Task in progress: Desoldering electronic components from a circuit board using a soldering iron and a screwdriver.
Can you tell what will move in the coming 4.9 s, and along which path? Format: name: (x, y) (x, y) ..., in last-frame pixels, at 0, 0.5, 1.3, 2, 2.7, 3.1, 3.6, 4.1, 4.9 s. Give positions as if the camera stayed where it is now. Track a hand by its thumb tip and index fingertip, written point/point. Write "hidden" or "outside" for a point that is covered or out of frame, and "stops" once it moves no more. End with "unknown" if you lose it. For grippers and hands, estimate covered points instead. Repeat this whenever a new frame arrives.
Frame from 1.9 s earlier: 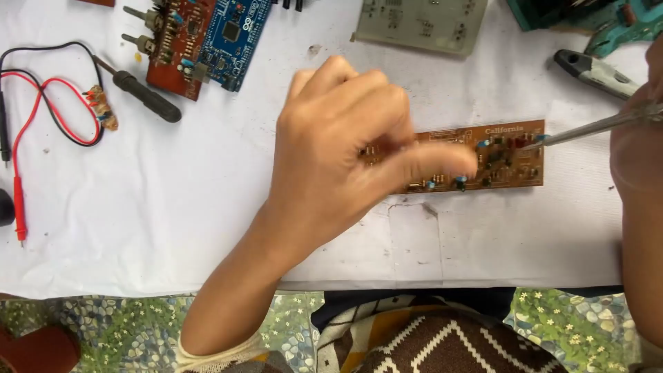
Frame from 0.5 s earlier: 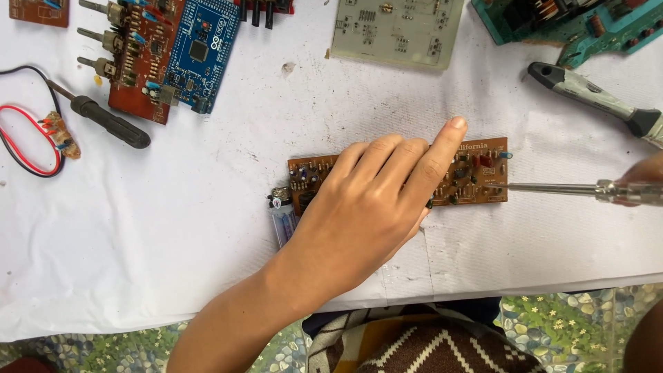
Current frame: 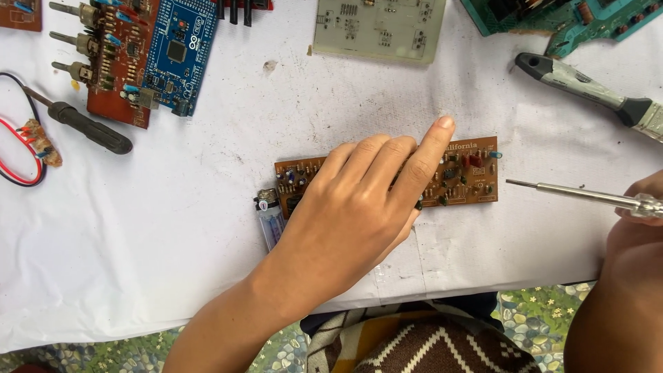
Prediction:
clear-handled tester screwdriver: (627, 202) (623, 173) (611, 72) (577, 167) (554, 232) (541, 224) (548, 216) (547, 216) (545, 211)
left hand: (397, 184)/(445, 126) (382, 182)/(466, 162) (386, 190)/(473, 175) (381, 183)/(487, 175) (391, 156)/(456, 124) (398, 158)/(447, 123) (405, 164)/(448, 126) (408, 163)/(452, 125) (416, 165)/(455, 127)
right hand: (658, 207)/(622, 203) (623, 199)/(655, 165) (528, 177)/(588, 100) unknown

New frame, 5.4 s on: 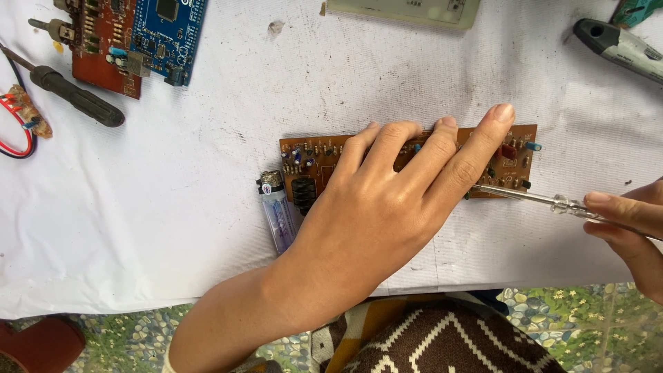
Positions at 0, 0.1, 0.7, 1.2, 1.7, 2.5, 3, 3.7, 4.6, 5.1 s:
clear-handled tester screwdriver: (565, 205) (564, 206) (557, 210) (553, 210) (552, 210) (555, 192) (553, 186) (559, 183) (562, 192) (562, 196)
left hand: (445, 153)/(502, 114) (446, 154)/(502, 115) (441, 153)/(509, 118) (438, 150)/(510, 120) (438, 152)/(509, 122) (409, 152)/(513, 124) (405, 153)/(510, 130) (427, 144)/(508, 125) (425, 146)/(505, 121) (429, 151)/(502, 121)
right hand: (601, 226)/(590, 196) (599, 228)/(591, 197) (590, 228)/(587, 201) (580, 232)/(582, 199) (579, 232)/(579, 200) (581, 206)/(575, 177) (588, 204)/(576, 168) (594, 196)/(581, 168) (595, 200)/(586, 187) (593, 199)/(580, 195)

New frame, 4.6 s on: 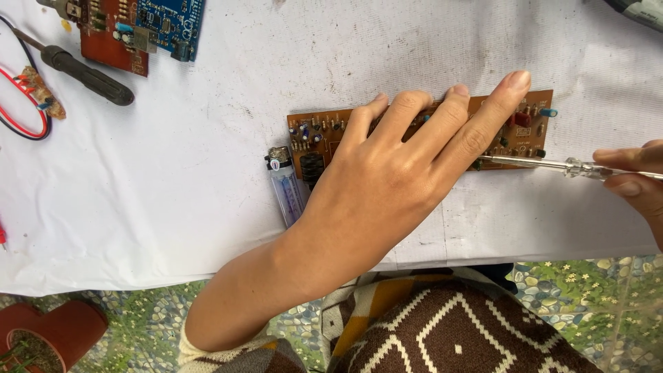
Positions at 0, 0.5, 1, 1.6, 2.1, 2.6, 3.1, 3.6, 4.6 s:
clear-handled tester screwdriver: (576, 168) (575, 171) (572, 162) (573, 163) (572, 164) (570, 166) (572, 167) (565, 161) (588, 161)
left hand: (432, 117)/(515, 84) (436, 121)/(512, 84) (433, 117)/(517, 86) (434, 121)/(517, 85) (437, 116)/(517, 86) (438, 121)/(516, 87) (439, 121)/(520, 88) (413, 132)/(519, 94) (389, 148)/(514, 96)
right hand: (611, 174)/(602, 162) (608, 173)/(595, 170) (598, 171)/(589, 149) (620, 154)/(589, 151) (603, 177)/(590, 150) (551, 184)/(579, 146) (557, 183)/(583, 144) (547, 182)/(584, 150) (570, 195)/(598, 150)

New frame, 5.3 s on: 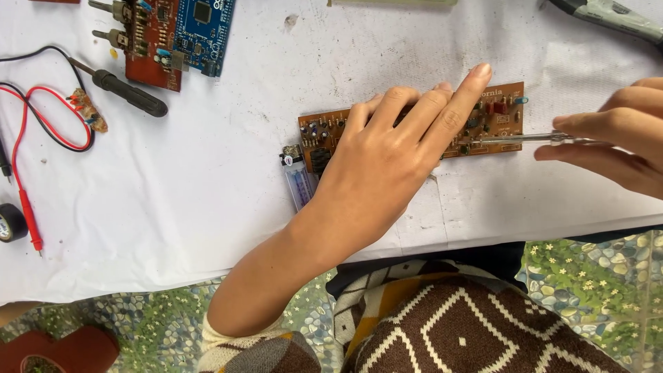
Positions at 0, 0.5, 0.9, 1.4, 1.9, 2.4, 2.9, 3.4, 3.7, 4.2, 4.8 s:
clear-handled tester screwdriver: (559, 138) (555, 136) (552, 131) (604, 132) outside outside (525, 22) (499, 49) (496, 47) (509, 37) (509, 34)
left hand: (391, 130)/(477, 77) (405, 120)/(476, 76) (414, 114)/(477, 74) (416, 146)/(473, 76) (449, 143)/(455, 104) (451, 110)/(456, 123) (453, 122)/(456, 126) (457, 118)/(453, 135) (476, 112)/(465, 138) (454, 145)/(450, 132) (456, 151)/(451, 132)
right hand: (547, 167)/(557, 119) (548, 167)/(555, 118) (544, 161)/(551, 115) (580, 151)/(590, 122) outside (527, 20)/outside (506, 111)/(500, 58) (493, 117)/(497, 84) (499, 123)/(499, 84) (504, 115)/(502, 85) (503, 114)/(503, 87)

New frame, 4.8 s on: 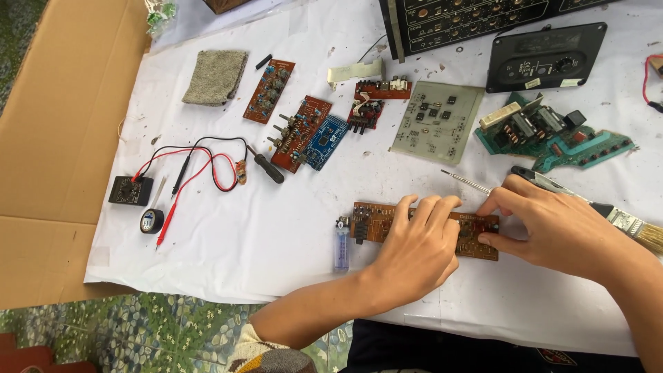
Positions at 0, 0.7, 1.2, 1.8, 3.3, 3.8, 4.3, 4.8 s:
left hand: (448, 249)/(444, 234) (450, 248)/(444, 234) (443, 237)/(442, 236) (442, 227)/(443, 231) (439, 238)/(441, 234) (442, 229)/(438, 231) (449, 233)/(441, 234) (449, 242)/(443, 238)

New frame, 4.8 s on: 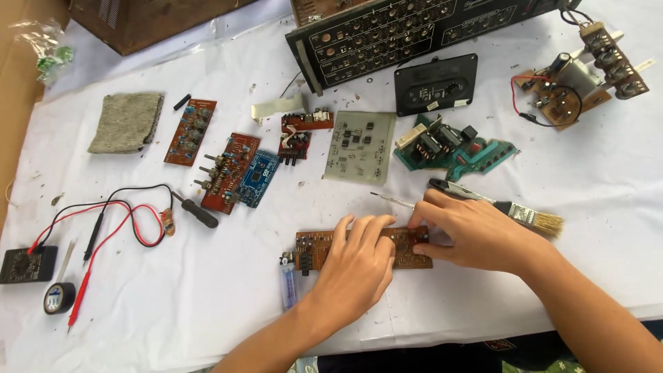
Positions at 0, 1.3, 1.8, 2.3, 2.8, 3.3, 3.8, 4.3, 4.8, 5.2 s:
left hand: (388, 257)/(383, 254) (371, 256)/(381, 259) (374, 248)/(382, 255) (385, 252)/(382, 249) (384, 259)/(382, 253) (384, 259)/(373, 261) (374, 251)/(375, 258) (383, 258)/(380, 254) (386, 262)/(383, 252) (392, 259)/(386, 259)

